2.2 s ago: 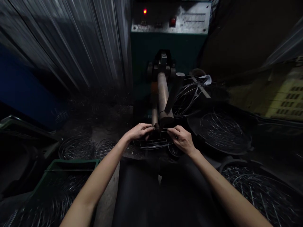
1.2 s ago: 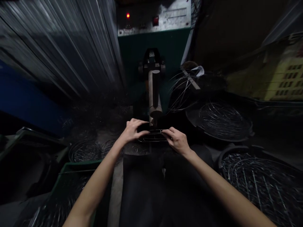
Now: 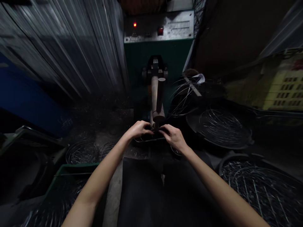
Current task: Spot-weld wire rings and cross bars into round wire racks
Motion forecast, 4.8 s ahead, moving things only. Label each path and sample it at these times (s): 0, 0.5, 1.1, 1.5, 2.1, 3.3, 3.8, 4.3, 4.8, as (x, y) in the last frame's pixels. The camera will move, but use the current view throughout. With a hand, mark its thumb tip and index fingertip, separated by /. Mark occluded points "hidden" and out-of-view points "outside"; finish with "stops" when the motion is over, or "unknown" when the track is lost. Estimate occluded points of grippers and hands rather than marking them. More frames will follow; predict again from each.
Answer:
round wire rack: (151, 135) (155, 137) (153, 140) (152, 137) (156, 138) (152, 137) (150, 139) (155, 139) (152, 142)
right hand: (160, 131)/(159, 130) (175, 132)/(173, 132) (162, 134)/(159, 132) (160, 132)/(159, 130) (174, 132)/(172, 131) (161, 133)/(160, 132) (159, 131)/(158, 131) (176, 134)/(173, 135) (162, 136)/(160, 136)

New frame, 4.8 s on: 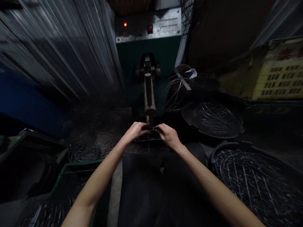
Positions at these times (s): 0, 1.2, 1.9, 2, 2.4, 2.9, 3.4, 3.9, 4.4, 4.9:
right hand: (156, 130)/(155, 130) (172, 126)/(169, 127) (157, 130)/(155, 129) (157, 128)/(155, 127) (157, 124)/(154, 124) (153, 128)/(156, 127) (155, 126)/(155, 126) (154, 125)/(154, 125) (173, 126)/(170, 125) (161, 130)/(158, 130)

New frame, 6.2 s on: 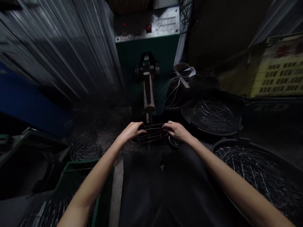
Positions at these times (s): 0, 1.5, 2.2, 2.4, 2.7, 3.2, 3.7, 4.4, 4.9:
round wire rack: (149, 134) (153, 129) (150, 128) (150, 129) (150, 130) (151, 129) (150, 131) (152, 131) (154, 129)
left hand: (146, 131)/(144, 129) (149, 129)/(149, 126) (148, 126)/(146, 124) (148, 126)/(147, 124) (148, 125)/(146, 124) (144, 125)/(142, 119) (147, 128)/(149, 124) stops
right hand: (164, 129)/(162, 129) (167, 124)/(165, 119) (165, 122)/(163, 119) (164, 122)/(163, 119) (166, 123)/(165, 119) (163, 125)/(160, 125) (159, 127)/(153, 125) (161, 126)/(159, 125) (164, 124)/(163, 123)

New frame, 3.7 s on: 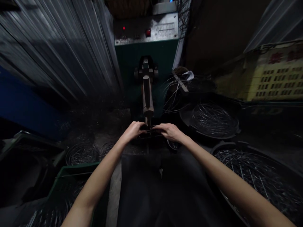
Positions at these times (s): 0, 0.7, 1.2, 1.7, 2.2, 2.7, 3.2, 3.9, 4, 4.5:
round wire rack: (149, 135) (151, 135) (153, 133) (151, 131) (150, 134) (151, 133) (152, 133) (150, 138) (150, 136) (152, 145)
right hand: (158, 131)/(152, 129) (160, 130)/(158, 129) (163, 128)/(162, 127) (163, 125)/(162, 125) (166, 123)/(163, 122) (170, 124)/(164, 125) (169, 128)/(166, 128) (160, 128)/(157, 131) (160, 128)/(157, 131) (159, 131)/(156, 133)

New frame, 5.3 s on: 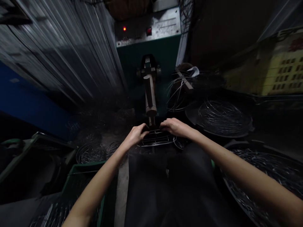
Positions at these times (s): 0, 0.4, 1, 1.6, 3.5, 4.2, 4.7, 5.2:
round wire rack: (155, 137) (154, 132) (153, 131) (154, 134) (89, 153) stops
large wire ring: hidden hidden hidden hidden hidden (219, 111) (256, 92) (227, 115)
left hand: (149, 131)/(150, 130) (148, 128)/(146, 125) (147, 125)/(146, 118) (144, 125)/(145, 126) (113, 154)/(113, 149) (141, 158)/(141, 152) (143, 158)/(143, 152) (143, 159)/(143, 154)
right hand: (163, 129)/(161, 131) (163, 124)/(159, 127) (161, 122)/(157, 124) (160, 123)/(157, 122) (177, 155)/(174, 153) (218, 104)/(220, 103) (289, 87)/(278, 88) (293, 129)/(281, 128)

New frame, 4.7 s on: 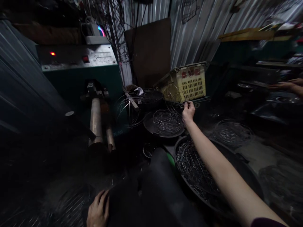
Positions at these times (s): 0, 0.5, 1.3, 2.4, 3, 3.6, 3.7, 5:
large wire ring: (176, 106) (163, 128) (207, 165) (218, 139) (136, 193) (107, 181) (113, 191) (102, 203)
round wire grid with cross bars: (199, 167) (199, 167) (202, 167) (211, 143) (138, 172) (120, 172) (123, 180) (109, 192)
left hand: (108, 200)/(108, 191) (107, 203)/(108, 193) (108, 199)/(107, 191) (107, 204)/(107, 195) (116, 215)/(125, 188) (100, 192)/(111, 177) (107, 187)/(115, 173) (108, 188)/(107, 169)
right hand: (187, 102)/(184, 102) (193, 132)/(190, 131) (194, 145)/(191, 141) (250, 150)/(238, 146) (172, 183)/(163, 185) (122, 206)/(106, 212) (129, 222)/outside (115, 150)/(118, 150)

